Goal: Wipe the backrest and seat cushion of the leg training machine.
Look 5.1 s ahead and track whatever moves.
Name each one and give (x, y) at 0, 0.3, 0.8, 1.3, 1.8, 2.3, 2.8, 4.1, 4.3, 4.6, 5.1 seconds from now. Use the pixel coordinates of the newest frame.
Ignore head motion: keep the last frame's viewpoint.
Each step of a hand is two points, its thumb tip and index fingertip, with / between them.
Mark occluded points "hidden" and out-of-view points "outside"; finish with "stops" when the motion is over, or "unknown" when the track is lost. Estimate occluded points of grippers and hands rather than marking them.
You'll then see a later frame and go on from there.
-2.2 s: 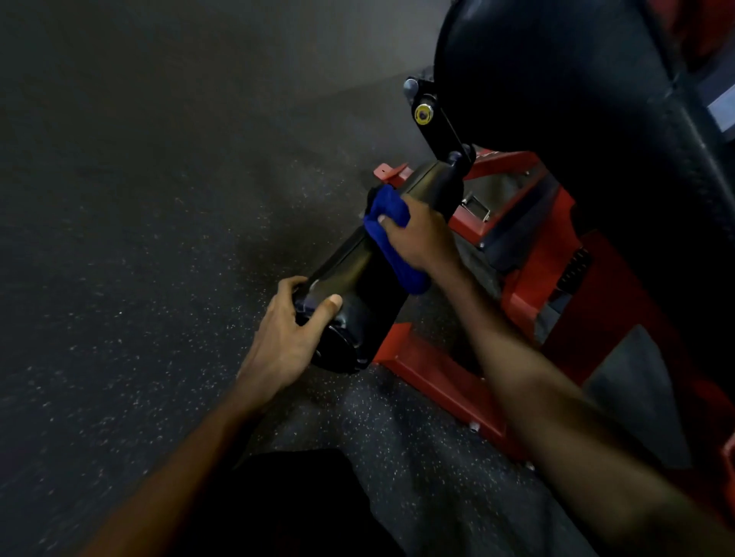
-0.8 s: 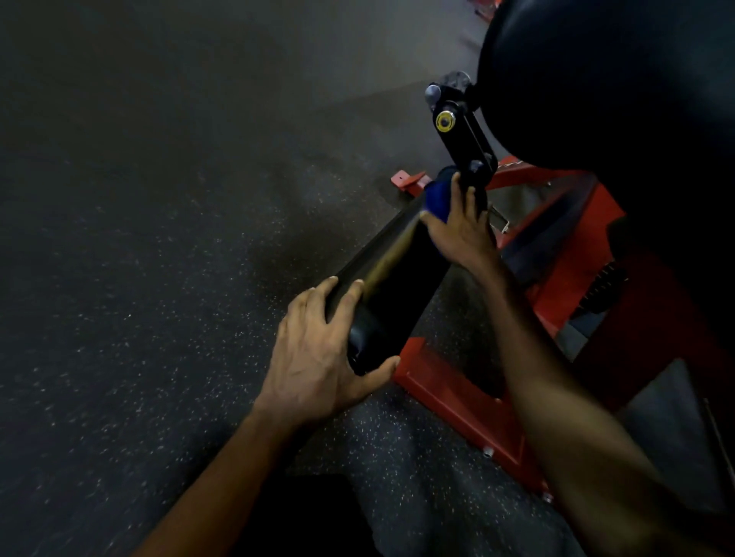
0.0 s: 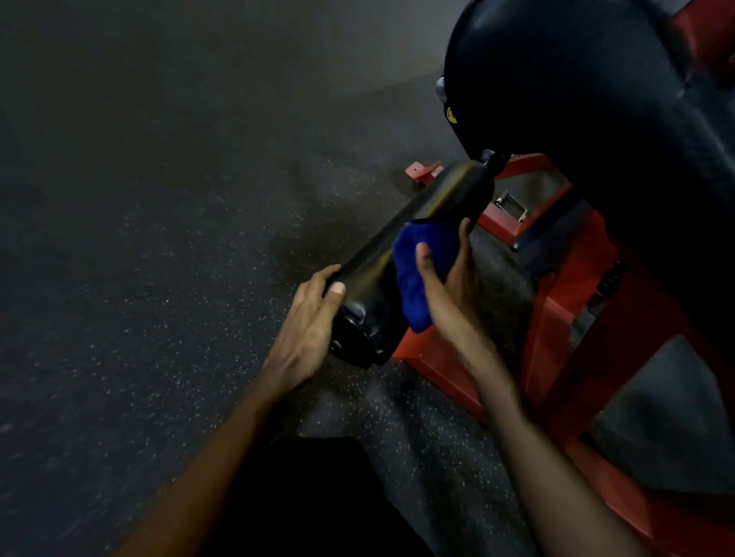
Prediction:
blue cleaning cloth: (420, 266) (381, 305) (380, 295) (397, 325) (409, 334) (424, 292) (433, 204) (410, 278) (413, 302) (421, 250) (444, 194)
left hand: (339, 283)/(341, 265) (312, 274)/(340, 272) (320, 276)/(341, 269) (355, 269)/(352, 269) (384, 283)/(364, 255) (380, 291)/(364, 259) (375, 282)/(356, 256) (344, 265)/(352, 263) (347, 262)/(348, 260) (372, 268)/(351, 253) (415, 317)/(369, 257)
right hand: (411, 241)/(447, 223) (374, 290)/(396, 258) (379, 279)/(390, 248) (395, 307)/(413, 278) (406, 314)/(426, 290) (421, 277)/(436, 257) (423, 206)/(441, 191) (404, 269)/(415, 232) (404, 287)/(415, 246) (421, 241)/(427, 211) (444, 176)/(447, 163)

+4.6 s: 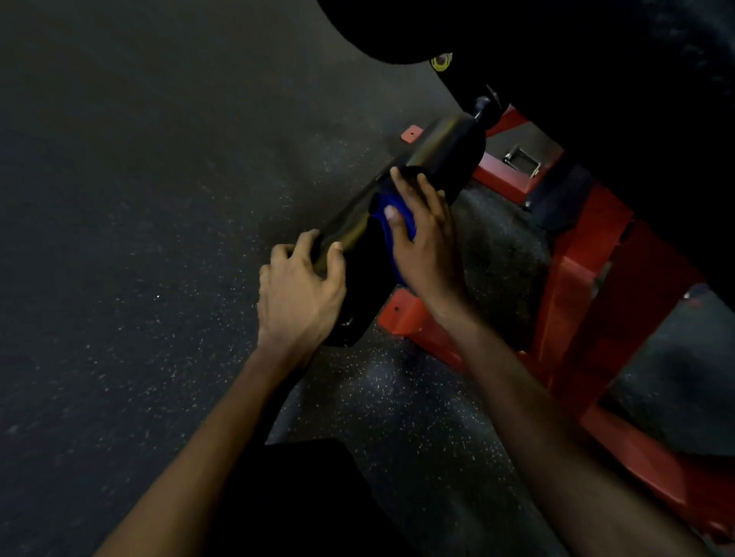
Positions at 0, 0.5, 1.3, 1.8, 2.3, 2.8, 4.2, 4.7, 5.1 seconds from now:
blue cleaning cloth: (394, 218) (426, 154) (417, 211) (398, 250) (378, 283) (379, 275) hidden hidden hidden
left hand: (333, 243)/(315, 229) (384, 292)/(333, 231) (349, 246)/(324, 222) (311, 234)/(322, 239) (332, 239)/(318, 223) (327, 245)/(316, 240) unknown
right hand: (392, 207)/(397, 173) (422, 132)/(426, 117) (418, 181)/(425, 159) (398, 220)/(406, 188) (366, 258)/(374, 220) (372, 246)/(383, 209) unknown

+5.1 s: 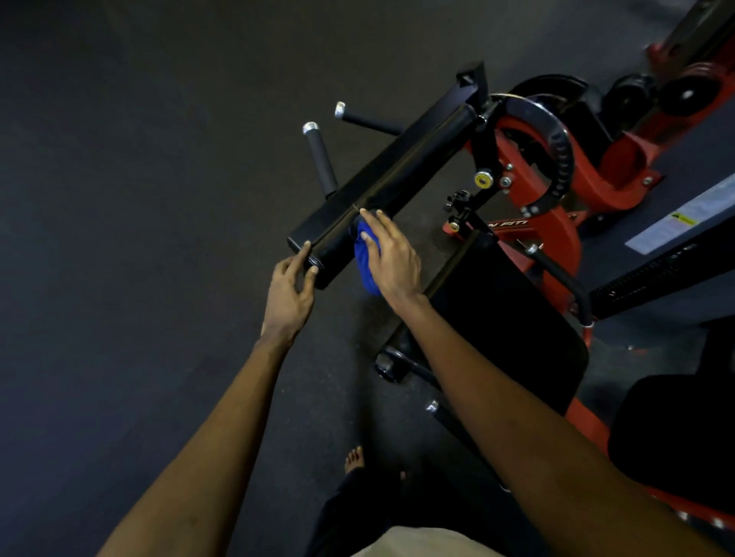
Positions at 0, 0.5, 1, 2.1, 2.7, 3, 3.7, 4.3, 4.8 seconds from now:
blue cleaning cloth: (367, 255) (346, 241) (318, 273) (317, 285) (339, 284) (350, 259) (362, 228) (379, 214) (362, 261)
left hand: (315, 270)/(306, 244) (294, 258)/(307, 243) (310, 231)/(321, 210) (332, 244)/(339, 213) (327, 248)/(321, 227) (319, 251)/(315, 234) (312, 253)/(315, 235) (321, 246)/(325, 226) (348, 247)/(339, 217)
right hand: (367, 237)/(365, 212) (341, 235)/(342, 212) (321, 256)/(329, 231) (344, 276)/(343, 273) (357, 264)/(355, 260) (354, 241)/(368, 228) (364, 212)/(373, 191) (380, 208)/(399, 194) (378, 234)/(375, 236)

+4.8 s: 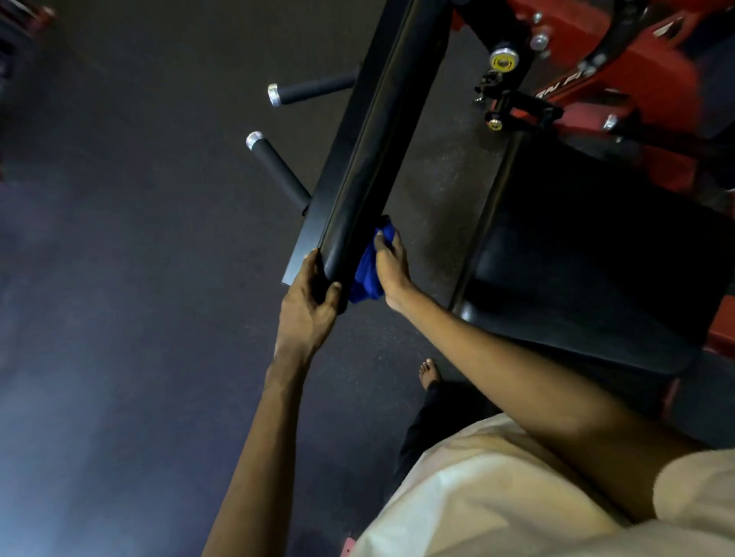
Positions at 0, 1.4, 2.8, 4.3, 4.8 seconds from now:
blue cleaning cloth: (371, 266) (366, 188) (391, 212) (394, 134) (403, 176)
left hand: (336, 282)/(316, 248) (342, 256)/(316, 234) (359, 217)/(331, 184) (370, 178)/(351, 142) (378, 167)/(355, 134)
right hand: (375, 232)/(377, 227) (356, 191)/(353, 156) (398, 182)/(400, 177) (403, 106)/(419, 98) (418, 145)/(411, 146)

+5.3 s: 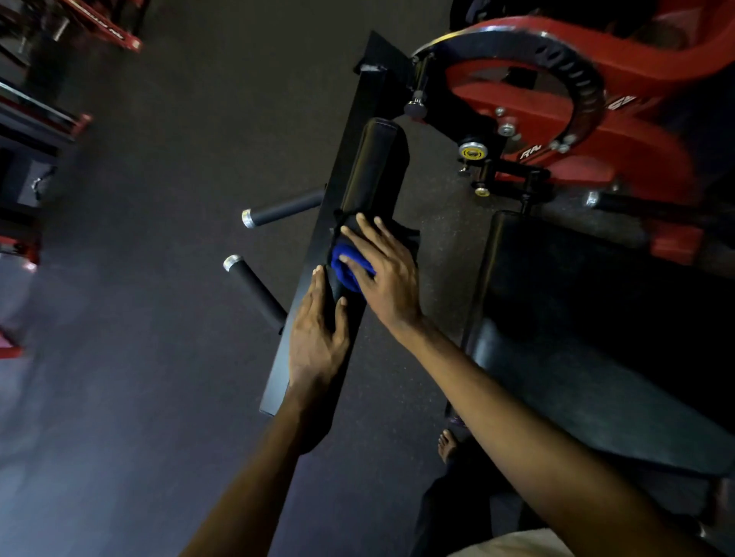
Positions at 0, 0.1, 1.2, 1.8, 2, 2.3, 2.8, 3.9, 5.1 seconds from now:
blue cleaning cloth: (353, 261) (344, 243) (371, 181) (366, 172) (391, 212) (401, 216) (383, 163) (383, 264) (315, 401)
left hand: (342, 297)/(319, 266) (342, 297)/(319, 266) (355, 274)/(329, 240) (363, 252)/(338, 206) (369, 236)/(338, 201) (372, 232)/(339, 198) (373, 225)/(341, 191) (350, 306)/(318, 271) (291, 455)/(268, 422)
right hand: (350, 251)/(351, 226) (343, 236)/(342, 211) (370, 171)/(374, 132) (377, 177)/(382, 135) (396, 195)/(400, 171) (403, 199)/(396, 192) (389, 159)/(385, 127) (389, 241)/(389, 228) (320, 405)/(294, 375)

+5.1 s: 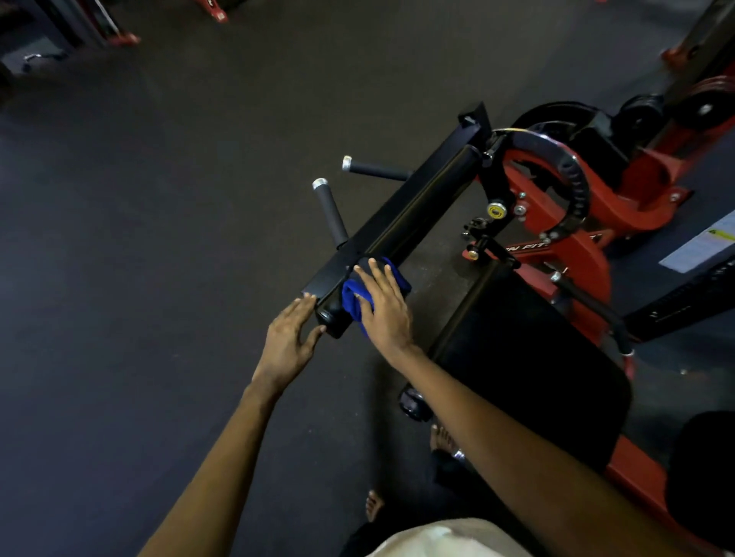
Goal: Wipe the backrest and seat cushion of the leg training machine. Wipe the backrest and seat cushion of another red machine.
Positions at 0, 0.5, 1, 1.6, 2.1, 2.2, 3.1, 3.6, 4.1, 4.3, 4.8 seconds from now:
blue cleaning cloth: (365, 292) (352, 308) (327, 335) (309, 343) (303, 336) (304, 326) (229, 72) outside outside outside outside
left hand: (324, 327)/(311, 299) (311, 314)/(312, 288) (304, 304)/(313, 283) (304, 298)/(323, 280) (296, 286)/(323, 275) (287, 264)/(311, 257) (83, 30)/(90, 14) outside outside outside outside
right hand: (366, 297)/(361, 265) (353, 314)/(346, 280) (336, 334)/(345, 297) (322, 328)/(347, 338) (319, 328)/(344, 338) (317, 316)/(343, 322) (216, 36)/(229, 37) outside outside outside outside

